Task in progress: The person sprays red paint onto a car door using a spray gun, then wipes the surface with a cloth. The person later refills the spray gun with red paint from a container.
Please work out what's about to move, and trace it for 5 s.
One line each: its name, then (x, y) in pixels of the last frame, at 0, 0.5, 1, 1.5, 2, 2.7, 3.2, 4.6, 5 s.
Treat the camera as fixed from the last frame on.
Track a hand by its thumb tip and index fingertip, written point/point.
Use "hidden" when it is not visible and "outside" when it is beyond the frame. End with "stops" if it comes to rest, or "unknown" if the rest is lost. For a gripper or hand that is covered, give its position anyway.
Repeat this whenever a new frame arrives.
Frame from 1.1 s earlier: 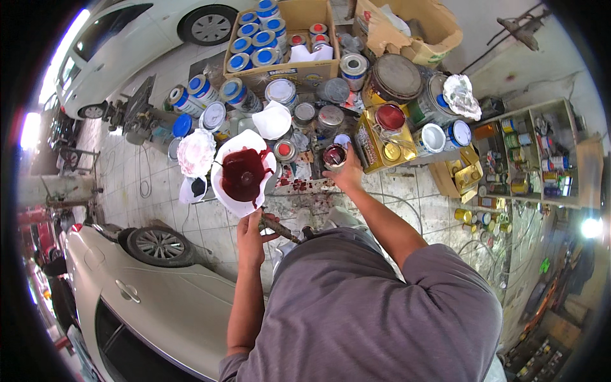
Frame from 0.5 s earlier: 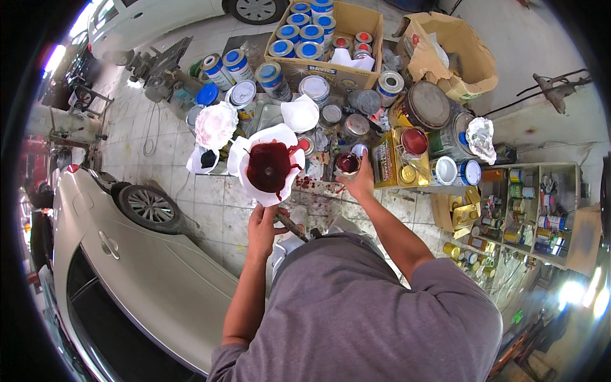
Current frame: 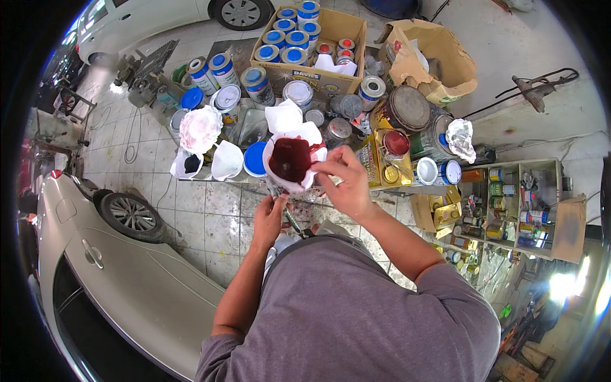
metal spray gun with cup: (279, 199) (292, 175) (286, 178) (264, 185) (273, 182) (280, 183) (264, 200) (121, 164) (115, 148)
red-stained paper paint strainer: (292, 159) (323, 139) (344, 143) (333, 163) stops
round spray gun cup lid: (395, 143) (395, 143) (395, 143) (395, 143) (391, 138) (368, 119) (274, 173) (123, 146) (116, 132)
pinkish white cloth: (200, 129) (200, 129) (200, 129) (200, 129) (200, 129) (200, 129) (200, 129) (214, 128) (187, 95)
left hand: (281, 196)/(286, 199) (290, 190)/(290, 197) (282, 198)/(283, 204) (264, 204)/(267, 210) (270, 198)/(273, 203) (278, 201)/(280, 206) (270, 210)/(273, 213) (119, 171)/(125, 174) (113, 153)/(119, 156)
right hand: (320, 176)/(315, 169) (339, 162)/(339, 155) (353, 164)/(356, 160) (344, 186)/(346, 167) (377, 148)/(393, 120) (358, 132)/(369, 106) (276, 198)/(283, 175) (208, 145)/(209, 127) (182, 90)/(184, 76)

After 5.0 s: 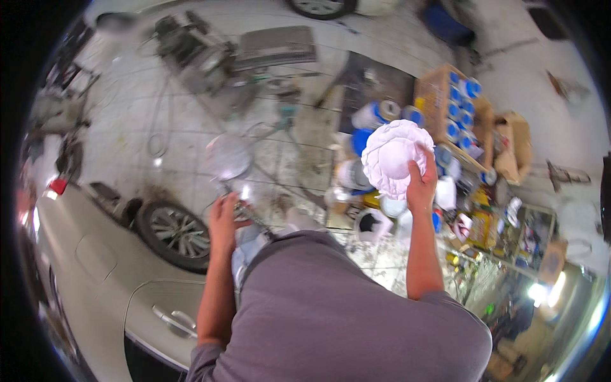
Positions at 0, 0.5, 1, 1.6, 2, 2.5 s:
metal spray gun with cup: (227, 183) (163, 116) (114, 103) (68, 97) (52, 114) (39, 147)
round spray gun cup lid: (227, 156) (168, 92) (115, 83) (63, 85) (48, 107) hidden
pinkish white cloth: (395, 158) (157, 128) (109, 116) (68, 105) (53, 120) (40, 152)
left hand: (231, 195)/(235, 196) (168, 131)/(175, 140) (131, 191)/(135, 196) (94, 150)/(97, 152) (81, 152)/(82, 153) (47, 203)/(49, 204)
right hand: (412, 163)/(416, 145) (166, 154)/(161, 132) (120, 115)/(113, 109) (74, 96)/(69, 99) (56, 111)/(55, 113) (42, 142)/(41, 146)

